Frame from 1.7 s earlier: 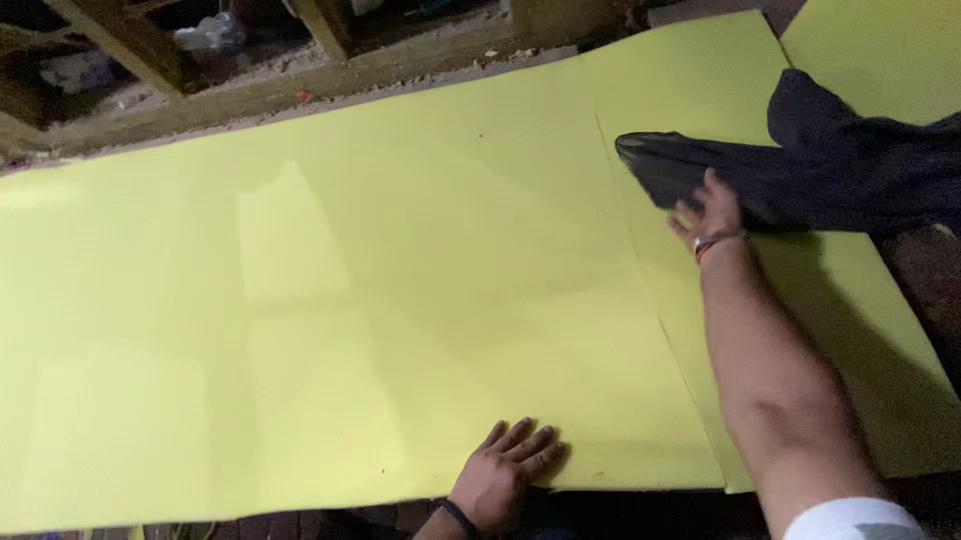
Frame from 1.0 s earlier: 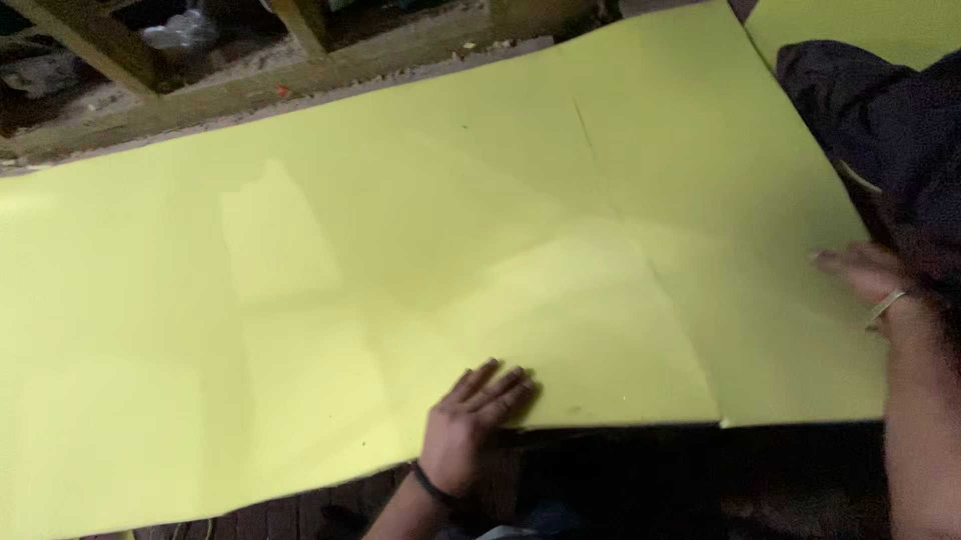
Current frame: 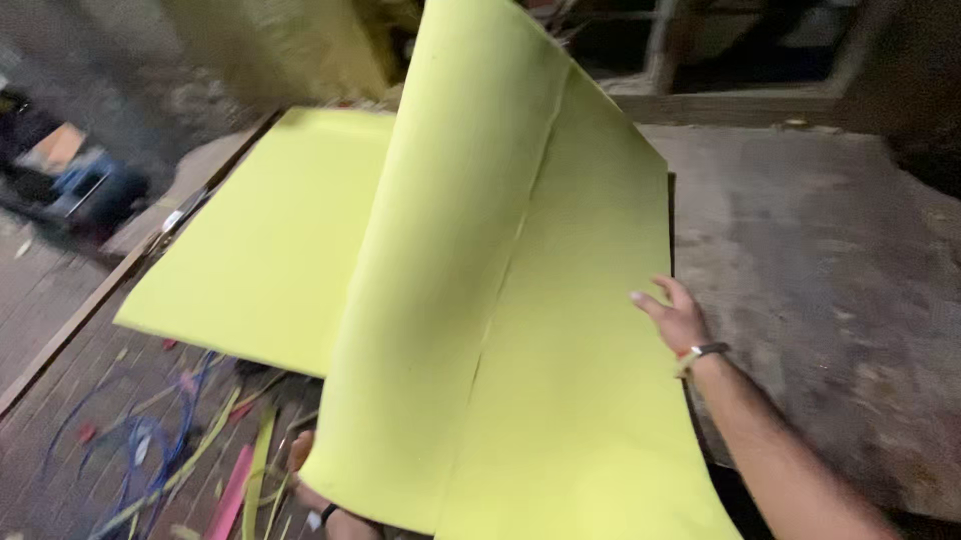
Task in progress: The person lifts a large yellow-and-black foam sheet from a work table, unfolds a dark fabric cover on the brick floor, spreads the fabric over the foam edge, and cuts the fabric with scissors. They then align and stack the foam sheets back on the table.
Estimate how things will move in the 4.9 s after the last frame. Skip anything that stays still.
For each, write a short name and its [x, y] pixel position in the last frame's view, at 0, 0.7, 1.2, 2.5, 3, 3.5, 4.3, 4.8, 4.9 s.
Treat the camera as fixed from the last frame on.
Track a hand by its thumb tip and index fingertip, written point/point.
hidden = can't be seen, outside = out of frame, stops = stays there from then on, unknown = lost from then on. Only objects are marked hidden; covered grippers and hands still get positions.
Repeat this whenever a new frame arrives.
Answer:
large yellow-and-black foam sheet: [466, 270] [433, 295] [449, 281] [462, 281] [348, 264] stops
left hand: [311, 437]/[317, 421] [311, 474]/[308, 448] [319, 528]/[315, 497] [382, 437]/[362, 416] [268, 463]/[285, 441] outside [274, 496]/[285, 490] [318, 424]/[327, 416] [327, 414]/[335, 408]
right hand: [635, 298]/[658, 279] [578, 223]/[581, 214] [498, 269]/[520, 254] [539, 336]/[543, 323] [436, 350]/[437, 342] [470, 329]/[475, 323] [439, 319]/[460, 273] [417, 360]/[443, 314] [426, 361]/[450, 318]

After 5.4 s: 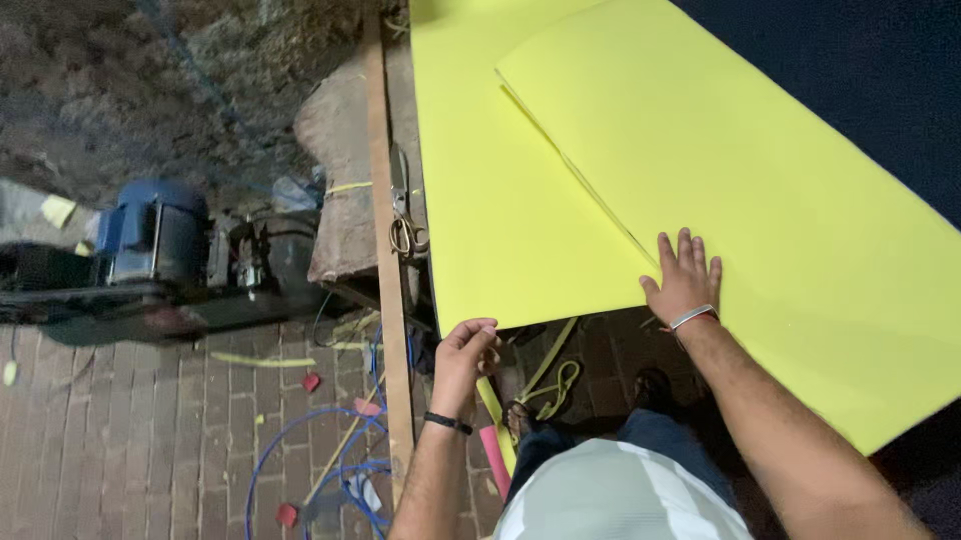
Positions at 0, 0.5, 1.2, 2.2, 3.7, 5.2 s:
large yellow-and-black foam sheet: [706, 165] [706, 165] [688, 195] [702, 165] [568, 159] [568, 159]
left hand: [493, 332]/[497, 328] [506, 298]/[512, 293] [513, 314]/[520, 312] [512, 296]/[519, 297] [461, 288]/[492, 280] [421, 465]/[453, 442]
right hand: [644, 279]/[665, 234] [662, 279]/[662, 238] [643, 322]/[647, 307] [756, 265]/[749, 263] [528, 394]/[480, 390] outside/[525, 524]

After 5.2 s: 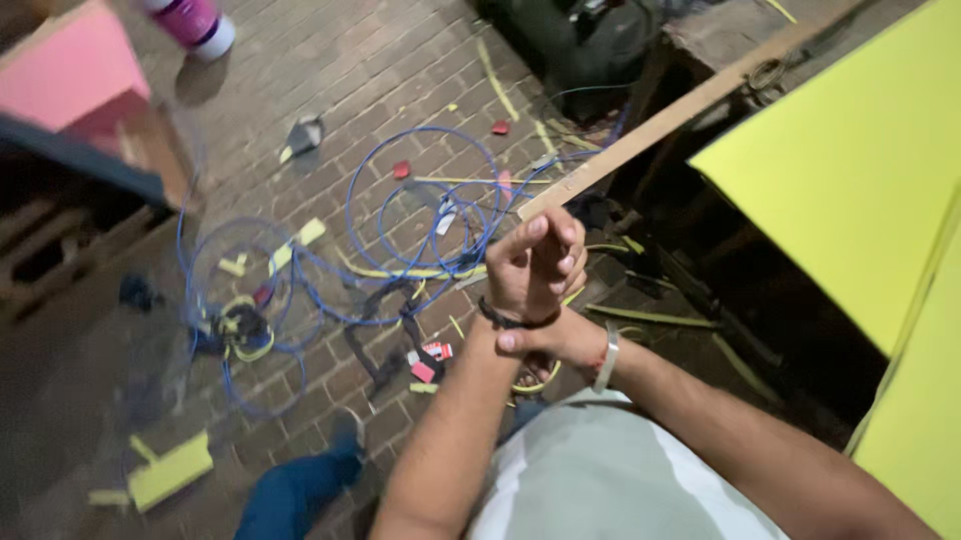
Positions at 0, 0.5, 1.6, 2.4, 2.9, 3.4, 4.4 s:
large yellow-and-black foam sheet: [878, 225] [878, 225] [885, 294] [829, 131] [830, 224] [823, 229] [872, 198]
left hand: [533, 223]/[563, 239] [606, 258]/[620, 281] [750, 278]/[748, 256] outside [816, 246]/[840, 203] [750, 340]/[777, 298] outside
right hand: [501, 345]/[502, 345] [534, 361]/[535, 360] [938, 503]/[946, 500] [842, 401]/[902, 393] [720, 399]/[744, 382] [748, 368]/[755, 348] [755, 388]/[757, 364]

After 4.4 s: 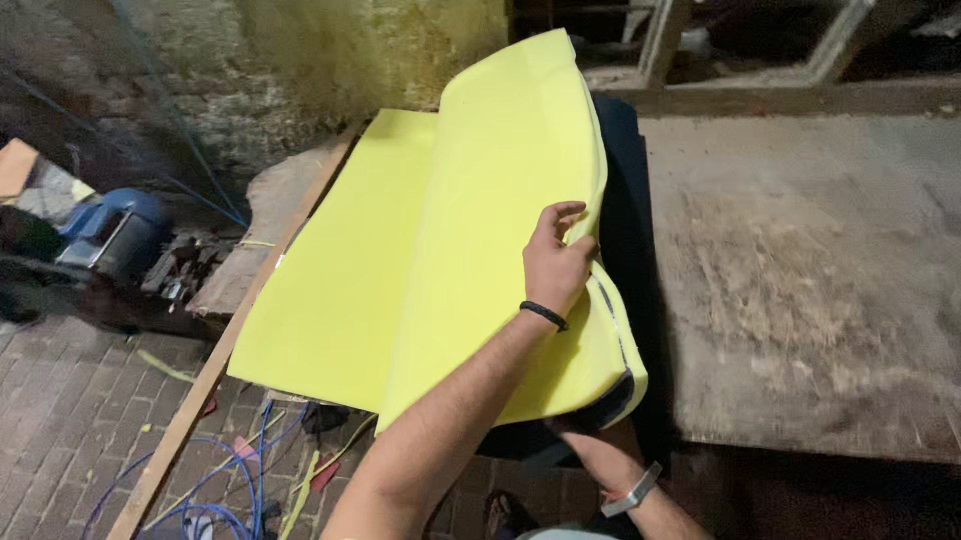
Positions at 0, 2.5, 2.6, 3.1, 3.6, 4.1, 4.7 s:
large yellow-and-black foam sheet: [473, 262] [579, 287] [580, 286] [612, 288] [574, 286] stops
left hand: [585, 240]/[576, 206] [649, 439]/[620, 400] [661, 433]/[630, 396] outside/[660, 515] [519, 407]/[494, 365] [543, 407]/[513, 359] [490, 349]/[454, 321]

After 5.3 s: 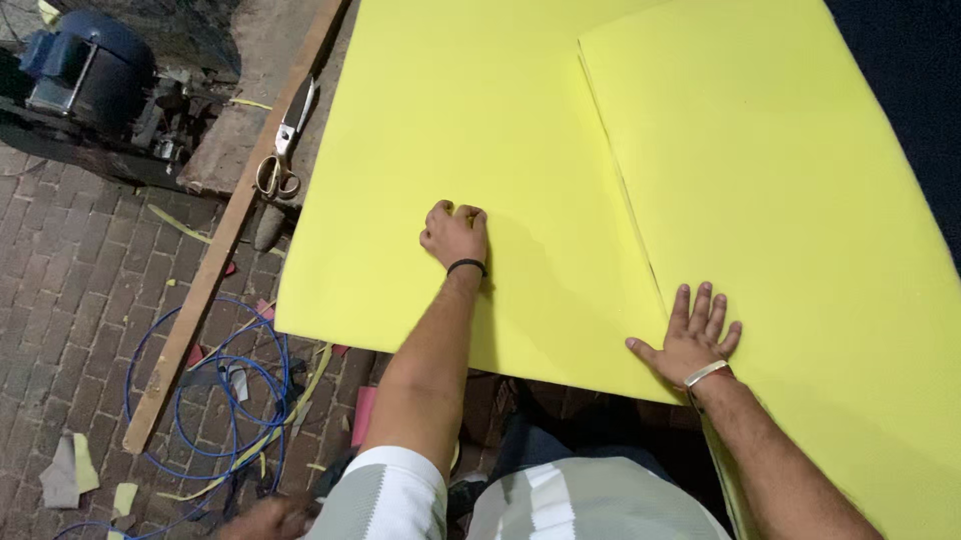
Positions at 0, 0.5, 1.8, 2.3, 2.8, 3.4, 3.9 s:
left hand: [481, 216]/[477, 215] [508, 291]/[503, 294] [359, 261]/[356, 272] [387, 255]/[387, 246] [454, 225]/[453, 220] [499, 294]/[483, 237] [479, 302]/[447, 258]
right hand: [631, 345]/[687, 288] [635, 322]/[659, 281] [611, 276]/[607, 279] [590, 298]/[591, 295] [600, 316]/[608, 306] [646, 317]/[667, 300] [604, 321]/[642, 276]

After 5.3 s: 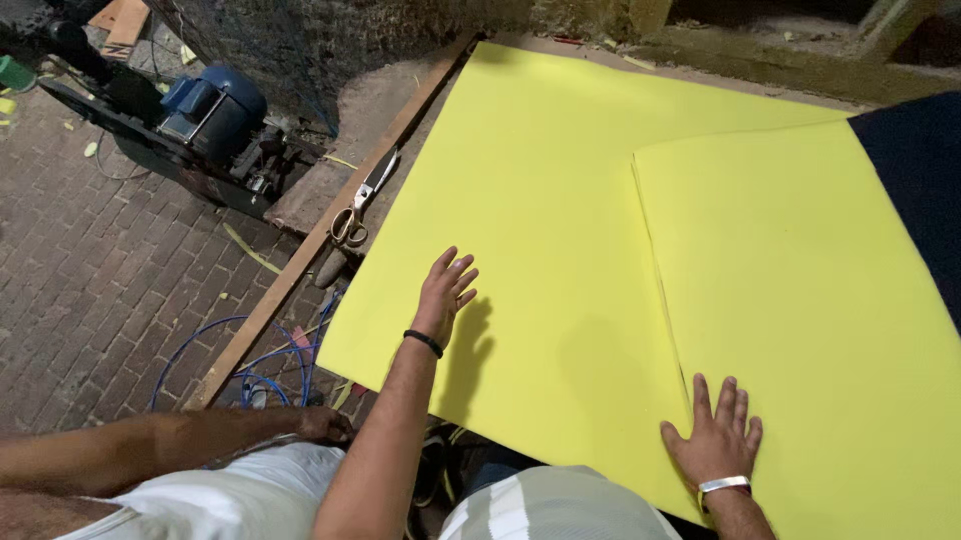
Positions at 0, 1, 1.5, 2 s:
left hand: [457, 261]/[453, 249] [396, 273]/[405, 260] [345, 314]/[354, 297] [273, 360]/[285, 334]
right hand: [666, 425]/[703, 376] [665, 341]/[712, 297] [672, 322]/[721, 271] [560, 314]/[563, 280]

